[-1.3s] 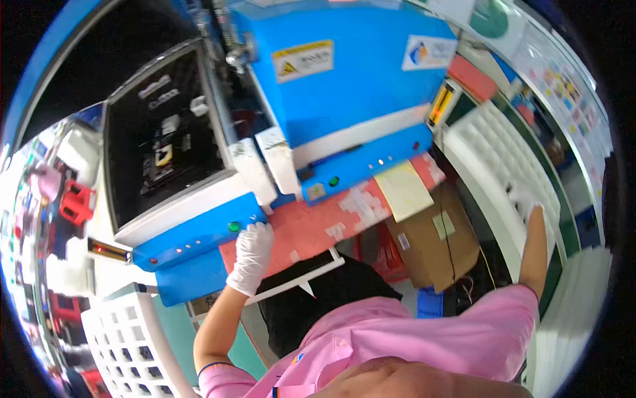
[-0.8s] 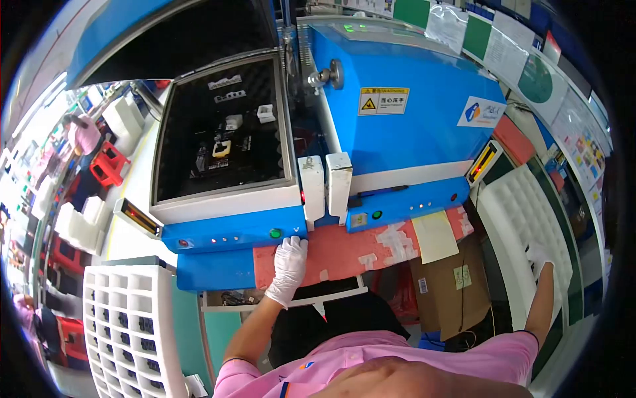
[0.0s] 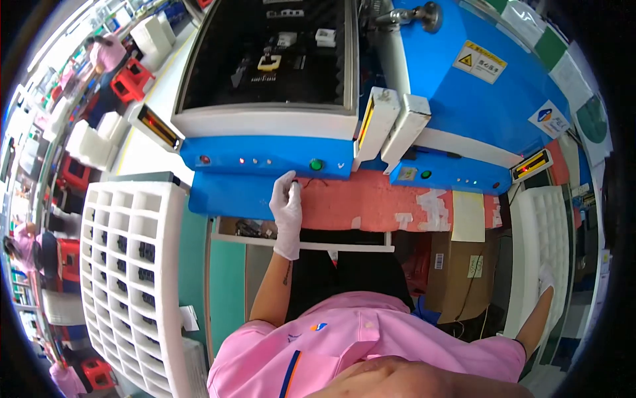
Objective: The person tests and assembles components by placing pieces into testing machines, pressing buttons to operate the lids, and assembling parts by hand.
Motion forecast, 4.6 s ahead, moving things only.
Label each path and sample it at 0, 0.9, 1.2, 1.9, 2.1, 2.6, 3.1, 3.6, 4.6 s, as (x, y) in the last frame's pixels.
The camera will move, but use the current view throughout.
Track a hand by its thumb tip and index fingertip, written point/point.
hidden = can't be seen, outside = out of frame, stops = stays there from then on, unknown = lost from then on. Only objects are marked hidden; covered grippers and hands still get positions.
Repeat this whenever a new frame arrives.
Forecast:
black component with metal connector: (285, 41) (285, 41) (285, 41) (277, 41) (274, 41) (268, 41) stops
left hand: (293, 183)/(292, 174) (297, 183)/(295, 174) (284, 178)/(279, 171) (246, 38)/(255, 50) (255, 35)/(258, 52) (266, 50)/(269, 51) (242, 55)/(243, 54) (250, 37)/(255, 37) (255, 42)/(260, 40)
right hand: (542, 265)/(538, 267) (337, 205)/(337, 194) (336, 203)/(333, 186) (269, 42)/(283, 37) (264, 40)/(276, 40) (261, 35)/(266, 30) (262, 32)/(264, 29) (265, 26)/(264, 24) (262, 27)/(261, 24)

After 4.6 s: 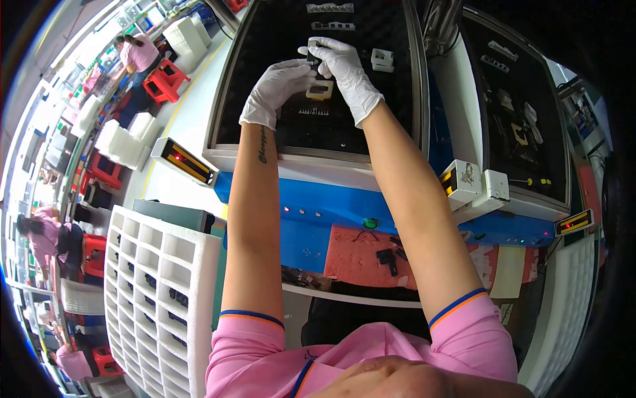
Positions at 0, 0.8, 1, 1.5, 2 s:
left hand: (303, 65)/(309, 62) (306, 54)/(313, 71) (302, 49)/(313, 67) (281, 37)/(315, 61) (282, 37)/(315, 62)
right hand: (312, 47)/(310, 42) (316, 50)/(315, 49) (315, 55)/(313, 47) (316, 52)/(314, 39) (323, 54)/(318, 39)

